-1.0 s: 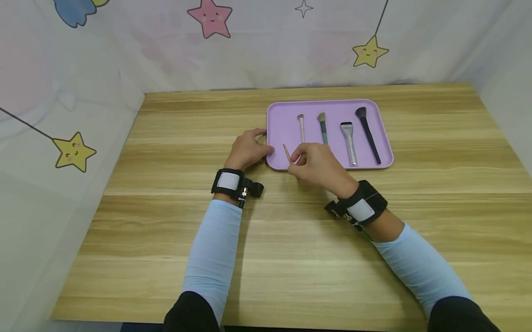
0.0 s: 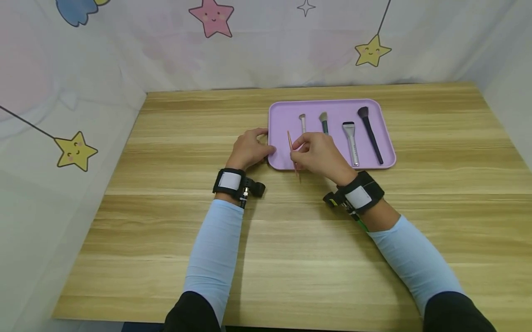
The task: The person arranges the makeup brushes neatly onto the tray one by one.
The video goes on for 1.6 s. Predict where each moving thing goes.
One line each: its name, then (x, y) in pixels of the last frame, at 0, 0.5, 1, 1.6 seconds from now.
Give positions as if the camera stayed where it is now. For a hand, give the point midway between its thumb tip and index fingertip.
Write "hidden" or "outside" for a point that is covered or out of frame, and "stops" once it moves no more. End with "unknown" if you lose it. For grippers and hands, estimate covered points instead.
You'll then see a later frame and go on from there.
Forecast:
thin pink makeup brush: (293, 155) (292, 149) (287, 147) (284, 150)

